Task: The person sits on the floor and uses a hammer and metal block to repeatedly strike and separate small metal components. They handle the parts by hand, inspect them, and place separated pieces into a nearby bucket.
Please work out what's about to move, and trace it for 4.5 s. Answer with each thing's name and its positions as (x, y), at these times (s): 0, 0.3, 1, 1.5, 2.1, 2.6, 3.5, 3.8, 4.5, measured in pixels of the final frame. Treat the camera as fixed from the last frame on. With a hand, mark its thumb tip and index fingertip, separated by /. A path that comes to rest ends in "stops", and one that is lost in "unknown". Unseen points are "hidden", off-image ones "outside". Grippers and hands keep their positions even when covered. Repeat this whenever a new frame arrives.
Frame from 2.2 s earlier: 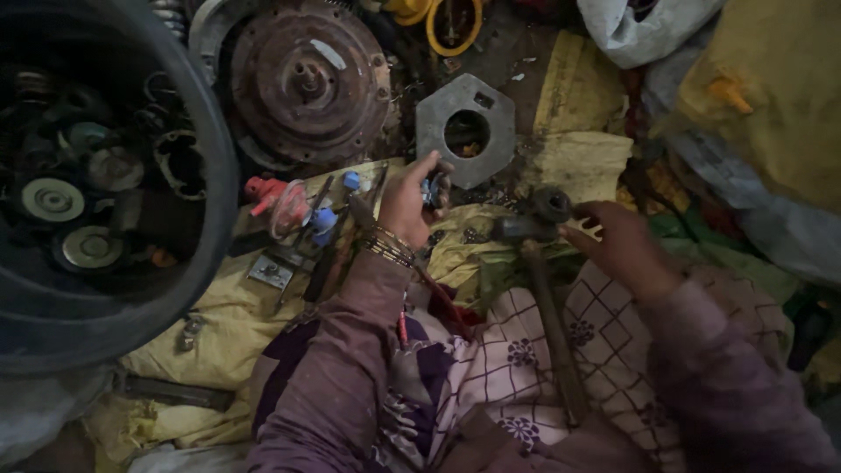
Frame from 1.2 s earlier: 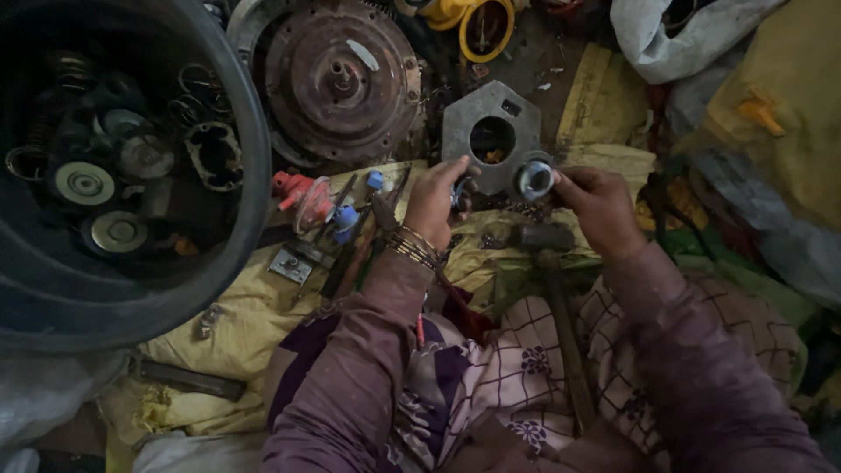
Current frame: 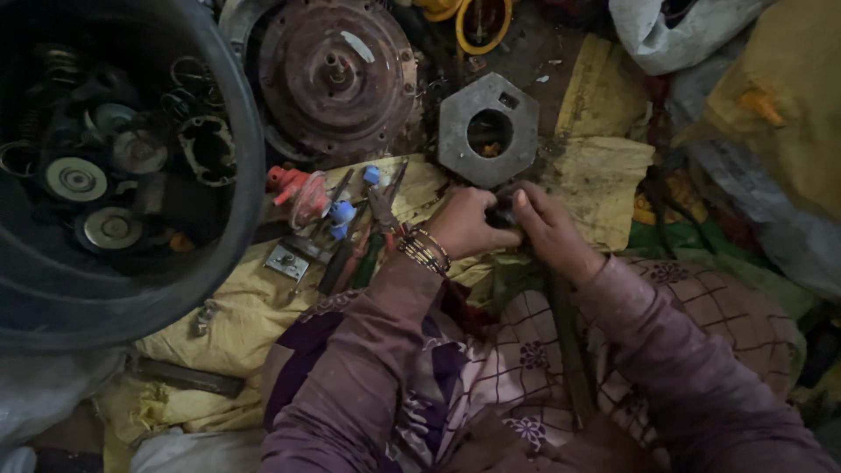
wooden-handled hammer: (560, 302) (560, 302) (560, 302) (560, 302) (560, 302) (560, 302) (581, 274) (557, 210) (513, 201)
dark round valve housing: (505, 212) (515, 213) (515, 211) (513, 228) (515, 227) (482, 167) (478, 165) (470, 163) (455, 164)
left hand: (517, 241)/(493, 223) (530, 237)/(499, 227) (533, 243)/(504, 221) (518, 260)/(497, 234) (524, 255)/(509, 234) (499, 186)/(468, 177) (490, 190)/(481, 121) (472, 195)/(460, 136) (450, 189)/(447, 135)
right hand: (518, 197)/(508, 201) (528, 183)/(523, 211) (530, 192)/(514, 185) (508, 200)/(510, 211) (509, 206)/(517, 205) (510, 180)/(525, 169) (565, 277)/(573, 250) (534, 246)/(560, 207) (498, 224)/(512, 185)

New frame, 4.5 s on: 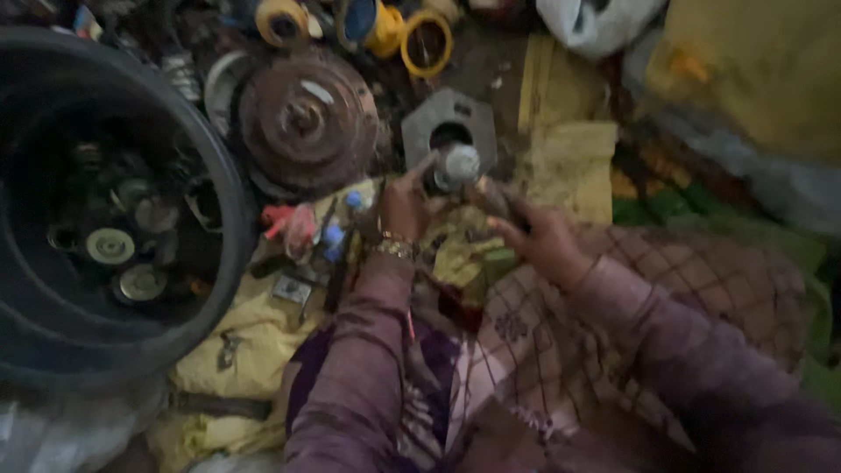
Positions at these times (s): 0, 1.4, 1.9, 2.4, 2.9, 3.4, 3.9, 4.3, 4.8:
wooden-handled hammer: (491, 200) (496, 207) (548, 217) (545, 266) stops
dark round valve housing: (447, 177) (435, 179) (446, 181) (450, 181) (446, 189) (462, 181) (464, 178) (467, 176) (494, 210)
small coil spring with metal cap: hidden hidden (445, 178) (451, 179) (443, 188) (497, 173) (402, 174) (136, 192) (136, 192)
handful of small silvery metal pieces: hidden hidden (434, 198) (439, 199) (448, 198) (456, 197) (458, 194) (460, 192) (455, 197)
left hand: (447, 201)/(434, 152) (437, 195)/(429, 151) (439, 198)/(431, 154) (454, 211)/(435, 157) (459, 207)/(440, 160) (465, 210)/(445, 156) (477, 194)/(457, 139) (469, 203)/(448, 151) (477, 222)/(506, 187)
right hand: (493, 226)/(500, 186) (494, 229)/(498, 191) (538, 245)/(548, 196) (543, 268)/(555, 234) (457, 191)/(450, 167) (519, 169)/(508, 160) (411, 183)/(409, 157) (546, 139)/(525, 130) (506, 167)/(488, 166)

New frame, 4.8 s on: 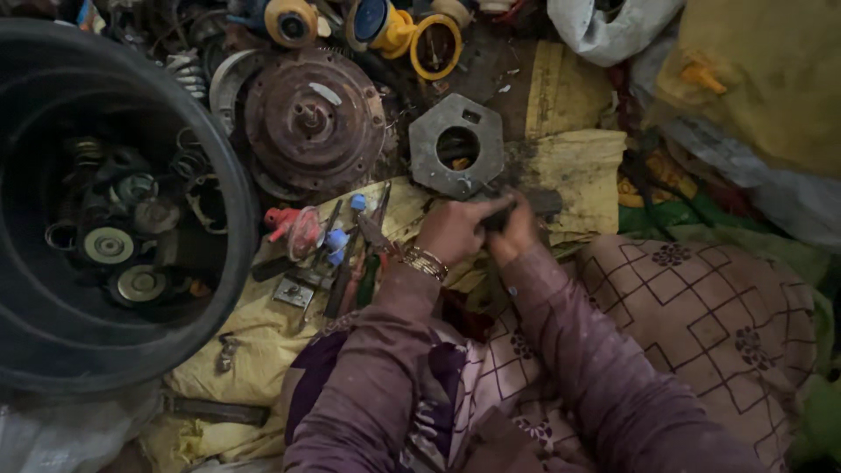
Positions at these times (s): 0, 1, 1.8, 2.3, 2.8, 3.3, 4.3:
dark round valve housing: (497, 215) (490, 204) (495, 210) (482, 199) (512, 134) (520, 164) (537, 237)
handful of small silvery metal pieces: (458, 201) (447, 211) hidden hidden hidden hidden (437, 374)
left hand: (479, 227)/(509, 193) (443, 165)/(450, 177) (492, 205)/(484, 184) (439, 179)/(434, 168) (426, 200)/(417, 185) (465, 240)/(468, 230) (331, 363)/(440, 316)
right hand: (509, 172)/(491, 171) (511, 180)/(496, 174) (510, 184)/(490, 178) (499, 169)/(484, 167) (529, 93)/(520, 99) (286, 434)/(255, 441) (558, 252)/(534, 231)

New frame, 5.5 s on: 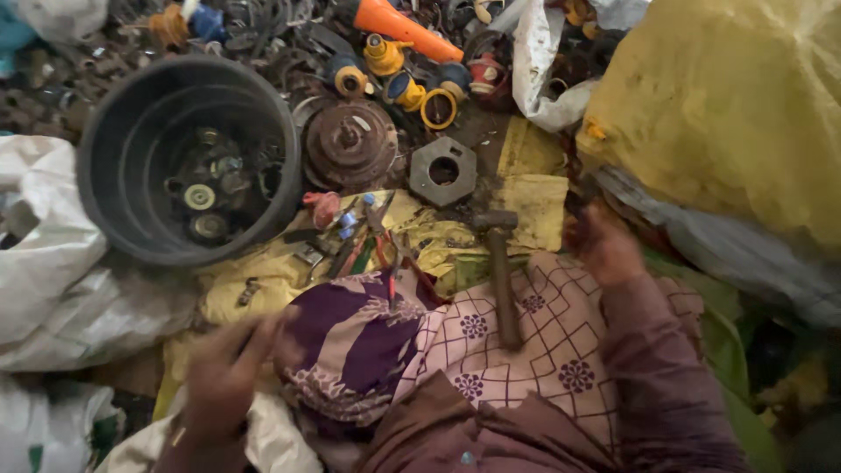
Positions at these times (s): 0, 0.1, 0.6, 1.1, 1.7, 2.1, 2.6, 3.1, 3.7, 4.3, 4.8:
small silver metal fragment: hidden hidden hidden hidden (502, 186) (472, 188) (460, 182) hidden hidden hidden hidden
left hand: (269, 328)/(284, 318) (312, 265)/(327, 258) (405, 224)/(409, 207) (398, 209)/(403, 201) (404, 206)/(408, 197) (409, 202)/(417, 197) (424, 200)/(433, 197) (447, 184)/(454, 185) (403, 205)/(410, 200) (397, 215)/(403, 209) (409, 208)/(416, 203)
right hand: (588, 207)/(574, 205) (599, 212)/(596, 205) (579, 249)/(584, 242) (474, 143)/(487, 129) (511, 184)/(509, 176) (477, 195)/(480, 170) (467, 183)/(466, 171) (243, 371)/(198, 339) (581, 224)/(586, 200) (554, 195)/(554, 180) (492, 208)/(490, 186)

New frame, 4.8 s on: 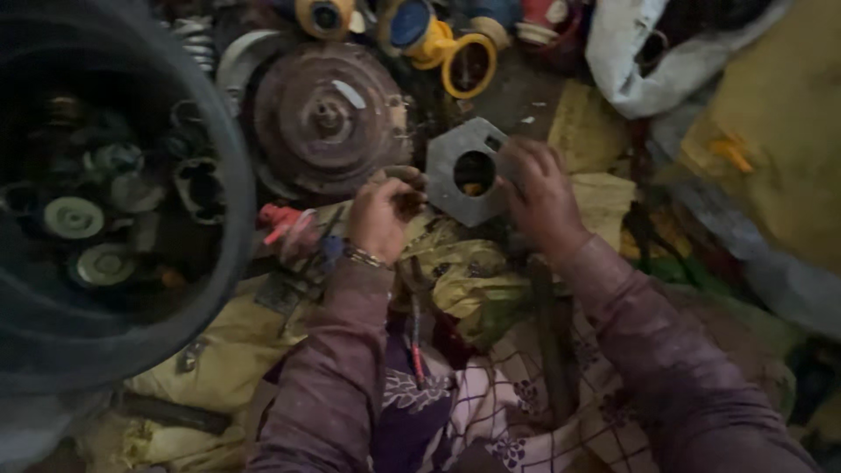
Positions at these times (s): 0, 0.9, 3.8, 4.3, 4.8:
small yellow fragment: (473, 188) (499, 185) hidden hidden hidden
grey gas regulator: hidden hidden hidden (483, 169) (448, 172)
left hand: (399, 181)/(409, 175) (420, 168)/(430, 158) (458, 201)/(468, 199) (488, 176)/(481, 155) (479, 200)/(424, 145)
right hand: (505, 184)/(507, 157) (518, 185)/(521, 182) unknown

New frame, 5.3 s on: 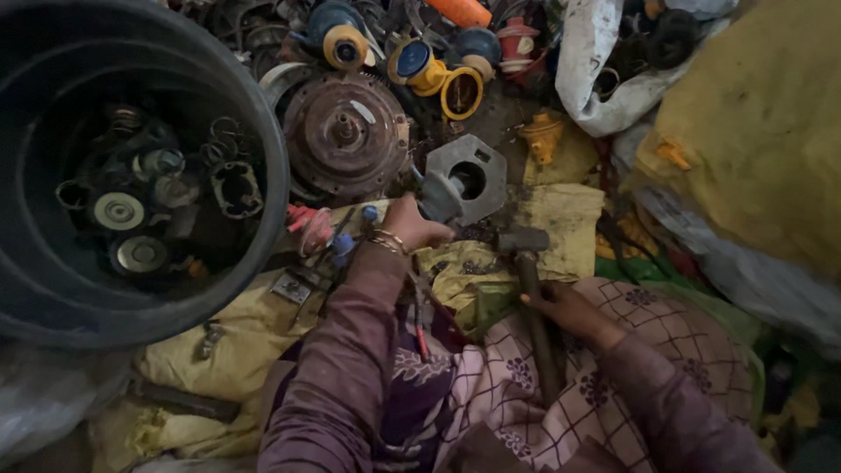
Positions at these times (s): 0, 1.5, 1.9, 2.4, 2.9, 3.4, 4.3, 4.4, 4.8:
wooden-handled hammer: (534, 300) (532, 304) (554, 292) (546, 274) (527, 256) (552, 257) (611, 260) (710, 293) (552, 259)
grey gas regulator: (439, 196) (435, 201) (445, 193) (464, 199) (459, 206) (457, 206) (459, 208) (459, 211) (458, 201)
left hand: (458, 235)/(429, 208) (442, 239)/(418, 217) (456, 228)/(424, 201) (472, 235)/(446, 203) (471, 242)/(450, 235) (469, 239)/(442, 233) (468, 242)/(445, 235) (466, 242)/(445, 236) (467, 229)/(441, 230)
right hand: (523, 297)/(533, 294) (518, 303)/(521, 300) (549, 283)/(532, 297) (541, 292)/(551, 269) (517, 272)/(529, 255) (524, 273)/(534, 252) (572, 290)/(571, 284) (611, 300)/(602, 291) (537, 284)/(542, 258)

